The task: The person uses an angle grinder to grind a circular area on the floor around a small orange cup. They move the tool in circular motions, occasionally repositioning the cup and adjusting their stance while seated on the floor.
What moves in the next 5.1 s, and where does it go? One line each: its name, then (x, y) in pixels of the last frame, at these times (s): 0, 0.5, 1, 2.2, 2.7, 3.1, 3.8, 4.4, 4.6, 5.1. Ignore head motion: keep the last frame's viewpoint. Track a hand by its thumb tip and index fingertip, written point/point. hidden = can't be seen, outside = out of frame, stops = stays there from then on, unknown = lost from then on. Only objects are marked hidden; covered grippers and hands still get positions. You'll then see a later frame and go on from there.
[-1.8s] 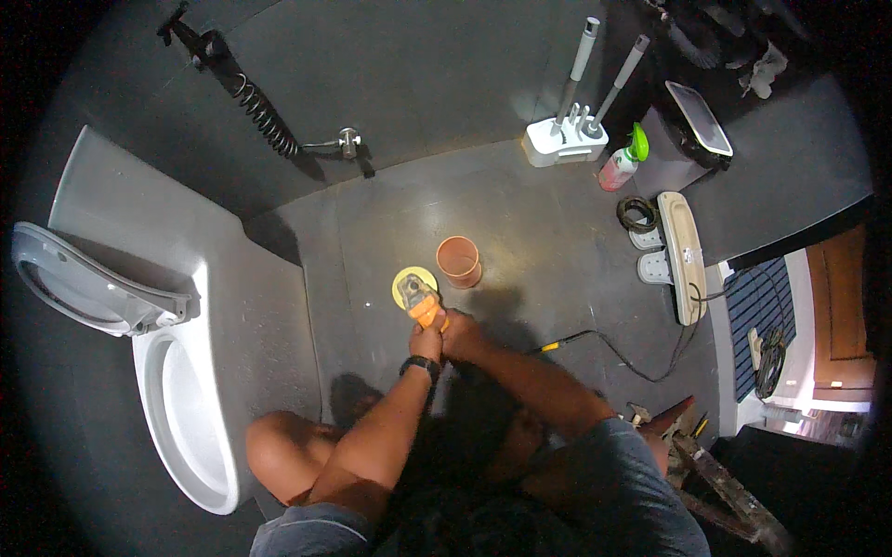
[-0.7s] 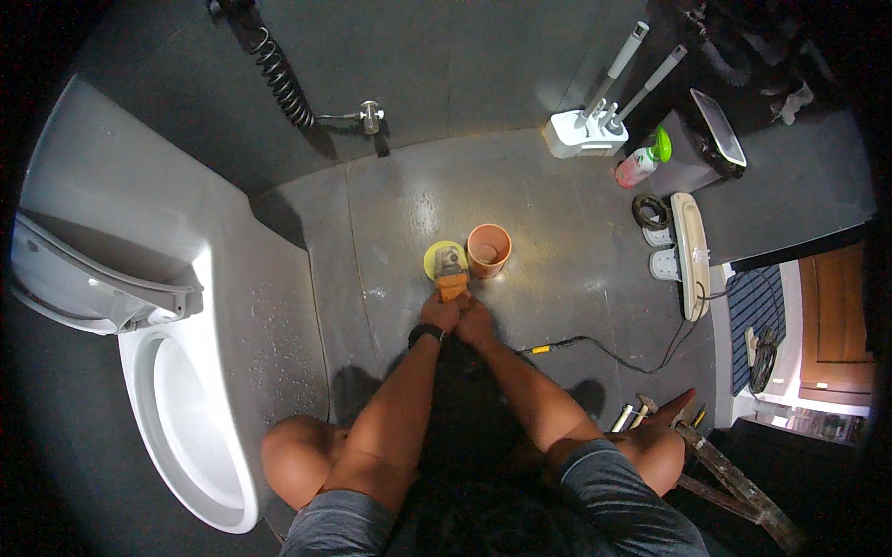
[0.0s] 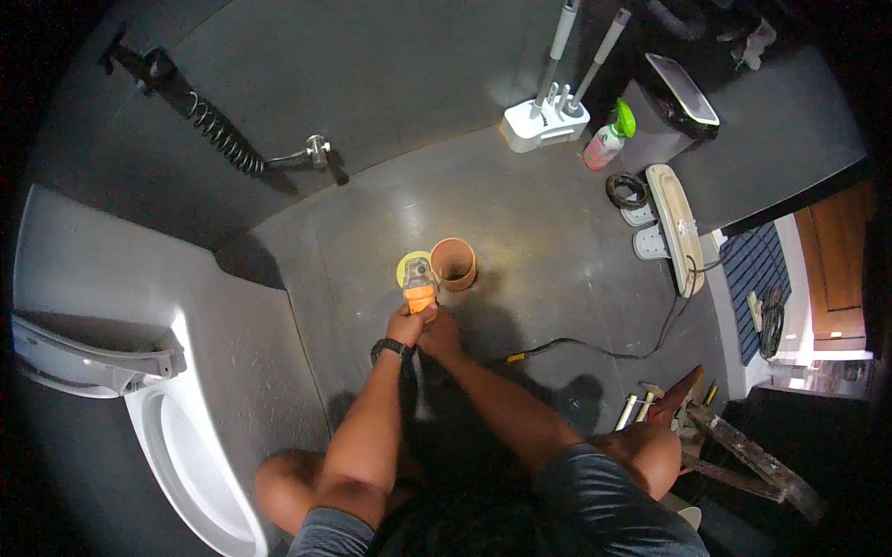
orange angle grinder: (420, 292) (414, 286) (403, 280) (716, 265) (745, 327) (550, 283) (529, 260) (491, 282) (490, 283) (480, 287)
orange cup-like pipe piece: (453, 263) (453, 263) (453, 263) (559, 249) (672, 368) stops
left hand: (433, 303)/(427, 305) (427, 297)/(419, 297) (413, 288)/(409, 288) (534, 253)/(496, 236) (605, 339)/(582, 331) (524, 342)/(526, 338) (561, 319)/(533, 298) (535, 324)/(504, 307) stops
right hand: (407, 323)/(420, 316) (403, 312)/(420, 307) (399, 308)/(415, 302) (689, 293)/(699, 279) (716, 362)/(726, 343) (546, 321)/(551, 295) (522, 295)/(530, 281) (493, 314)/(496, 295) (493, 315)/(494, 297) (487, 318)/(490, 300)

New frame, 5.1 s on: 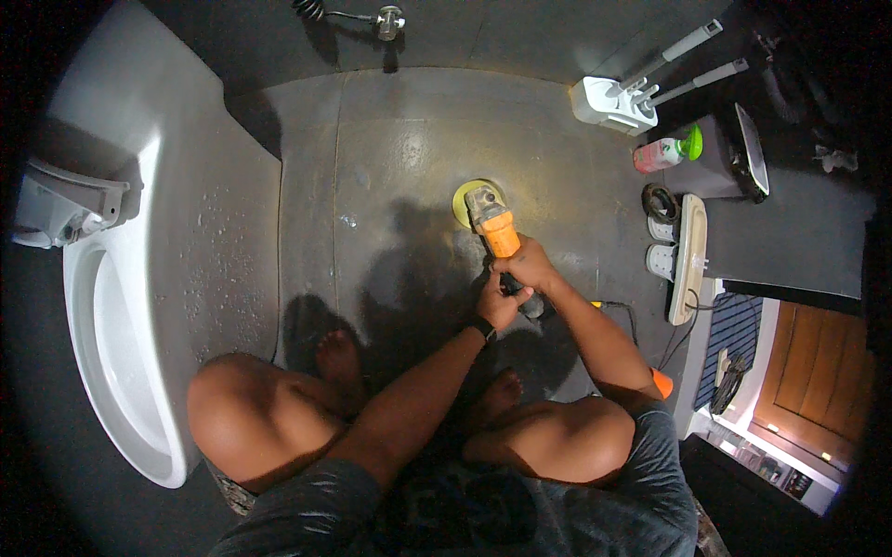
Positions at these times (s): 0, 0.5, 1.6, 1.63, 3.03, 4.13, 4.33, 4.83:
orange angle grinder: (499, 231) (505, 229) (510, 236) (510, 236) (506, 236) (540, 222) (532, 228) (512, 233)
left hand: (532, 291)/(514, 267) (535, 291)/(516, 263) (534, 296)/(515, 268) (533, 297)/(515, 269) (534, 298)/(511, 269) (552, 286)/(529, 249) (549, 292)/(519, 255) (540, 293)/(516, 265)
right hand: (497, 265)/(504, 248) (499, 262)/(507, 247) (501, 267)/(508, 251) (501, 268)/(507, 252) (499, 268)/(507, 250) (526, 250)/(534, 242) (520, 257)/(529, 246) (505, 264)/(512, 247)

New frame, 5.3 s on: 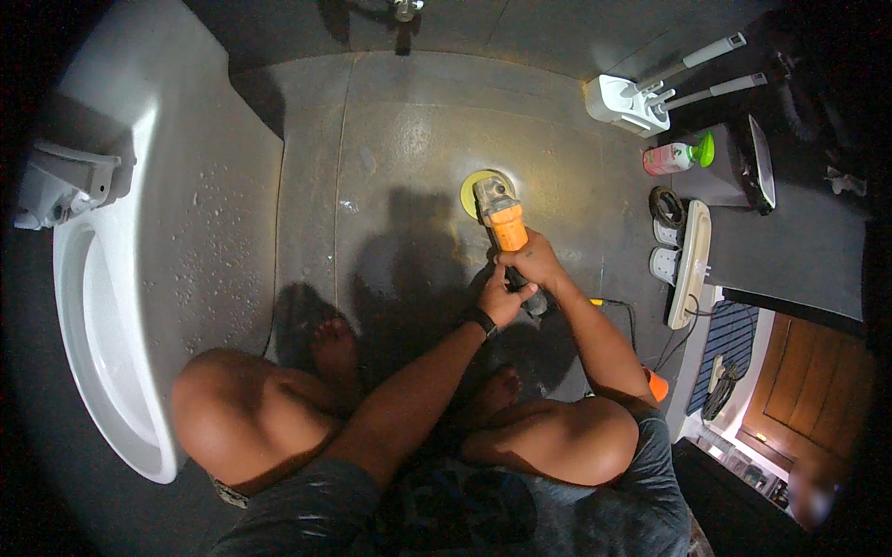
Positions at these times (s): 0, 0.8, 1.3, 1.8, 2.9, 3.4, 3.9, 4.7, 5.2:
orange angle grinder: (507, 226) (517, 218) (556, 221) (521, 228) (505, 208) (525, 206) (525, 207) (513, 204) (525, 212)
left hand: (538, 287)/(510, 260) (538, 282)/(514, 250) (559, 289)/(537, 251) (542, 288)/(517, 257) (530, 296)/(499, 243) (525, 299)/(505, 250) (524, 301)/(505, 253) (524, 304)/(500, 261) (534, 307)/(504, 258)
right hand: (499, 257)/(507, 241) (504, 250)/(512, 238) (538, 251)/(546, 237) (512, 259)/(520, 241) (494, 241)/(505, 223) (506, 233)/(523, 221) (505, 236)/(519, 225) (506, 245)/(521, 229) (509, 247)/(524, 230)

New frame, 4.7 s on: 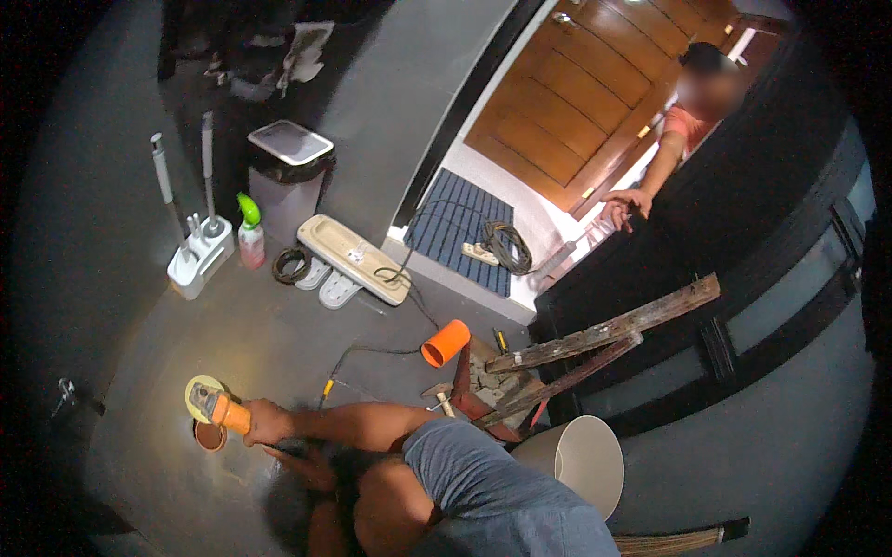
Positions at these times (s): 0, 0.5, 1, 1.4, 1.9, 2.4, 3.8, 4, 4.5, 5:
orange angle grinder: (234, 416) (242, 412) (242, 402) (260, 413) (252, 411) (251, 408) (240, 385) stops
left hand: (317, 446)/(280, 444) (322, 441)/(276, 443) (268, 431)/(270, 415) (278, 404)/(268, 402) (266, 397)/(256, 395) (264, 395)/(255, 393) (256, 378)/(243, 368) stops
right hand: (261, 439)/(258, 417) (262, 439)/(258, 418) (262, 428)/(254, 408) (351, 419)/(327, 391) (521, 503)/(516, 495) (543, 505)/(534, 502) (473, 544)/(480, 501) (457, 540)/(468, 503) (463, 520)/(468, 489) (539, 542)/(518, 528)

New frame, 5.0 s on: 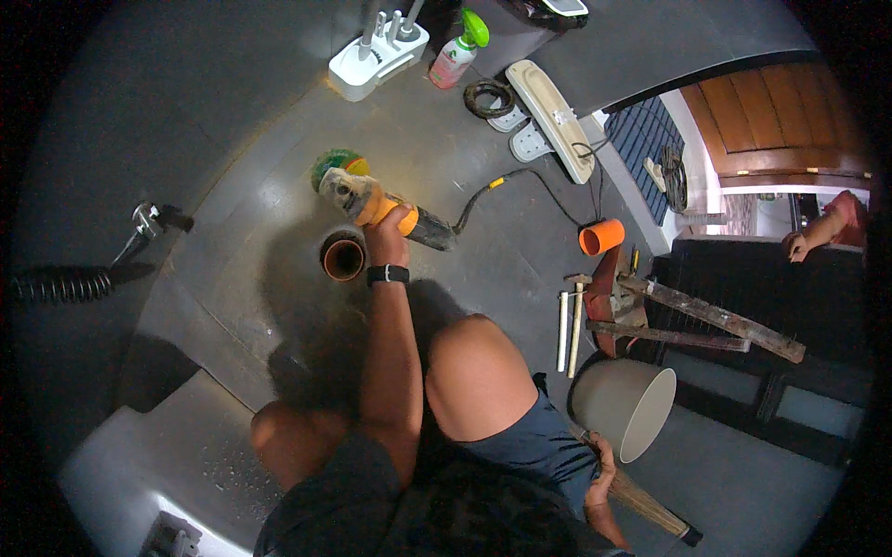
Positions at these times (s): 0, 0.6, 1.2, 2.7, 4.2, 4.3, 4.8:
orange angle grinder: (381, 210) (384, 212) (382, 207) (364, 203) (446, 242) (453, 236) (439, 214)
left hand: (405, 204)/(391, 192) (409, 210)/(397, 197) (409, 205)/(393, 193) (386, 205)/(385, 198) (482, 236)/(460, 221) (482, 232)/(463, 221) (456, 233)/(433, 223)
right hand: (609, 455)/(592, 433) (549, 420)/(555, 402) (599, 446)/(585, 438) (571, 488)/(580, 472) (622, 195)/(612, 173) (544, 254)/(528, 216) (452, 248)/(444, 232)

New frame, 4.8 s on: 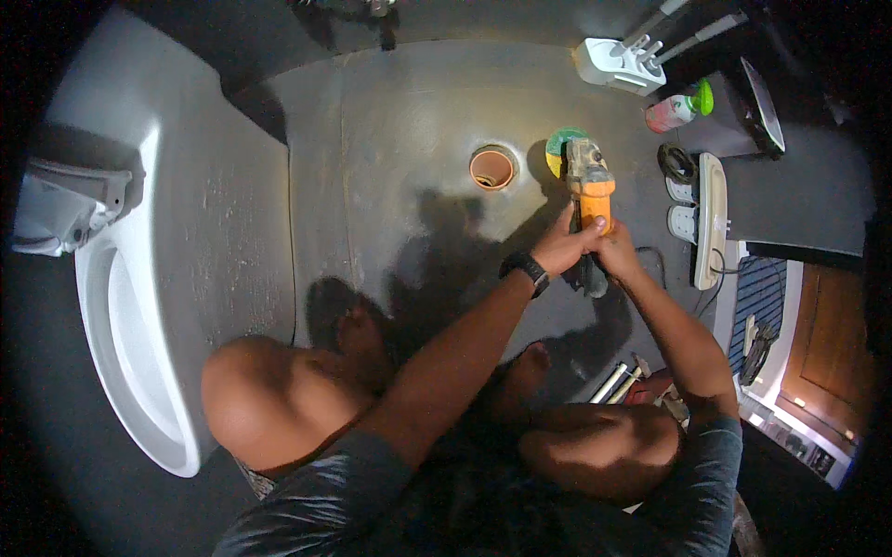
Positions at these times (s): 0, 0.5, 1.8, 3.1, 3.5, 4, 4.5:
orange angle grinder: (592, 202) (588, 192) (513, 199) (515, 207) (506, 205) (567, 165) (521, 194)
left hand: (599, 223)/(579, 208) (572, 287)/(551, 243) (558, 268)/(537, 248) (562, 275)/(541, 256) (558, 270)/(537, 253) (584, 246)/(567, 221) (564, 265)/(544, 246)
right hand: (581, 237)/(582, 223) (565, 218)/(568, 216) (509, 232)/(520, 219) (512, 243)/(521, 228) (507, 239)/(516, 221) (548, 194)/(554, 191) (517, 228)/(528, 215)

